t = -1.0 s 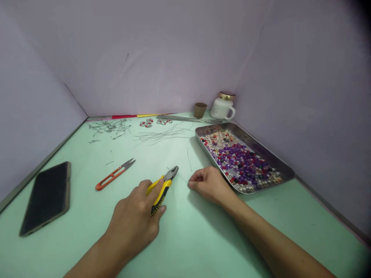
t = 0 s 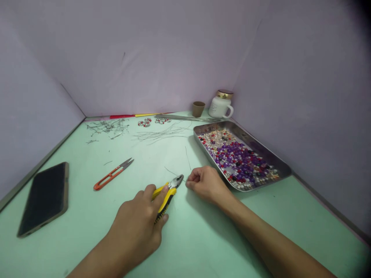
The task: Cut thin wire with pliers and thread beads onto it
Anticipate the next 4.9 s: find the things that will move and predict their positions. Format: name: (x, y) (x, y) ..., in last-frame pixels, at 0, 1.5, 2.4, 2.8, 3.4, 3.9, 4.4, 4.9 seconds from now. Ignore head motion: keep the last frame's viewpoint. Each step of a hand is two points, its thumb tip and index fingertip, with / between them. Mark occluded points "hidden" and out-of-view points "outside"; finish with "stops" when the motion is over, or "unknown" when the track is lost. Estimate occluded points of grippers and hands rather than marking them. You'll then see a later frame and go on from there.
yellow and black pliers: (166, 196) (152, 183) (135, 179) (136, 178) (141, 181) (142, 183) (152, 186) (143, 183)
thin wire piece: (177, 175) (178, 175) (175, 194) (177, 181) (192, 175) (178, 176) (178, 177) (171, 190)
left hand: (163, 212)/(170, 187) (148, 194)/(152, 175) (136, 190)/(138, 171) (136, 191)/(138, 172) (140, 195)/(145, 174) (141, 197)/(146, 176) (148, 200)/(155, 178) (141, 194)/(145, 174)
right hand: (190, 184)/(189, 185) (191, 184)/(190, 186) (186, 177)/(174, 182) (185, 177)/(182, 174) (203, 174)/(200, 176) (193, 183)/(192, 186) (192, 186)/(190, 190) (187, 187)/(186, 190)

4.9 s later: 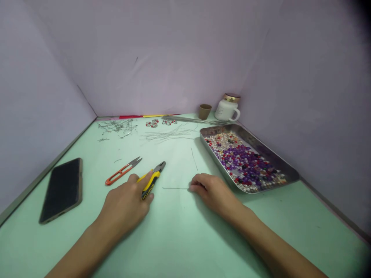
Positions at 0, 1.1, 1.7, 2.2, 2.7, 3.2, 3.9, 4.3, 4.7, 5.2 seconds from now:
yellow and black pliers: (151, 180) (149, 180) (151, 180) (151, 181) (156, 180) (153, 178) (158, 182) (158, 182) (158, 179) (159, 183)
thin wire piece: (177, 188) (180, 182) (182, 178) (183, 176) stops
left hand: (149, 191)/(153, 172) (146, 192)/(152, 172) (146, 195)/(153, 173) (147, 197)/(155, 174) (149, 198)/(159, 174) (140, 199)/(156, 172) (141, 202)/(160, 176) stops

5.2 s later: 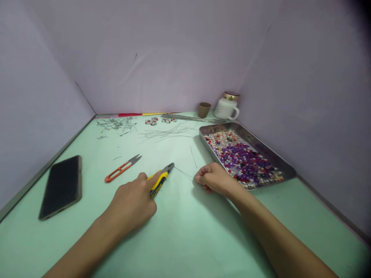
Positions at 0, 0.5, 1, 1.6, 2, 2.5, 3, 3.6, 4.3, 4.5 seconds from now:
yellow and black pliers: (159, 180) (157, 176) (159, 180) (135, 167) (128, 158) (122, 167) (122, 167) (133, 166) (147, 188) (147, 187)
thin wire piece: (185, 174) (186, 172) (187, 174) (179, 170) (167, 175) (158, 192) (164, 184) (166, 182) (178, 170) (182, 164)
left hand: (142, 197)/(161, 171) (147, 191)/(161, 167) (150, 190)/(162, 168) (139, 179)/(138, 161) (135, 166)/(137, 155) (150, 177)/(151, 179) (150, 177)/(153, 176) (129, 182)/(130, 173) (152, 197)/(157, 191) (153, 198)/(158, 192)
right hand: (198, 181)/(197, 184) (198, 180)/(198, 185) (199, 180)/(198, 185) (190, 178)/(192, 184) (176, 184)/(179, 190) (177, 184)/(172, 196) (163, 197)/(168, 202) (165, 188)/(165, 182) (180, 170)/(182, 173) (184, 167)/(184, 168)

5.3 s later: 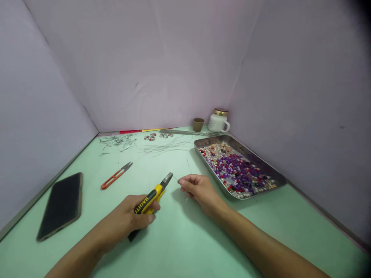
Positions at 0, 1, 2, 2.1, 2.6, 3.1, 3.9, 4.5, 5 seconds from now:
yellow and black pliers: (149, 202) (150, 206) (151, 208) (151, 208) (151, 208) (150, 209) (146, 213) stops
left hand: (155, 217)/(159, 211) (154, 225)/(157, 220) (155, 226)/(158, 220) (154, 226)/(158, 220) (153, 227)/(156, 220) (150, 229)/(154, 222) (150, 230)/(151, 223) (147, 219)/(151, 215) (144, 216)/(153, 213)

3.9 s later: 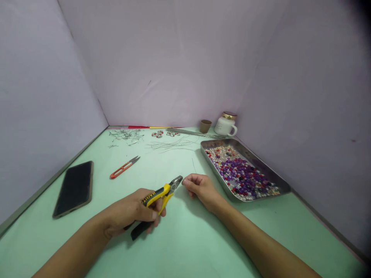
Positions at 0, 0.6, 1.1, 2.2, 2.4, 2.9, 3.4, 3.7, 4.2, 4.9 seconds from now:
thin wire piece: (183, 182) (185, 178) (185, 176) (184, 175) (184, 177) (183, 178) stops
left hand: (158, 218)/(159, 212) (156, 207)/(160, 205) (154, 205)/(162, 203) (154, 220)/(166, 204) (157, 222)/(169, 207) (157, 218)/(164, 208) (154, 221)/(168, 203) (152, 224)/(168, 206) (150, 227)/(167, 211) (148, 227)/(163, 212)
right hand: (182, 181)/(185, 186) (185, 177)/(187, 185) (186, 177)/(187, 182) (189, 179)/(186, 182) (189, 180)/(185, 182) (186, 182)/(184, 184) (188, 183)/(185, 186) (189, 183)/(186, 187) stops

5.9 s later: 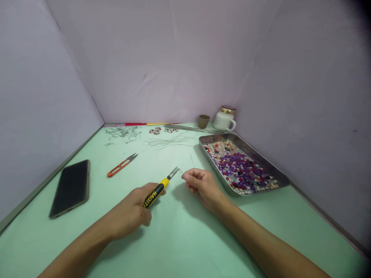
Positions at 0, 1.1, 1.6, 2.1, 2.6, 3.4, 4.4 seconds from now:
left hand: (147, 218)/(165, 193) (146, 221)/(161, 204) (145, 222)/(158, 208) (146, 224)/(163, 206) (146, 224)/(161, 208) stops
right hand: (183, 176)/(184, 181) (185, 180)/(183, 184) (185, 182)/(183, 187) (183, 179)/(184, 184) (185, 182)/(183, 186) (187, 184)/(185, 190) (187, 183)/(185, 189)

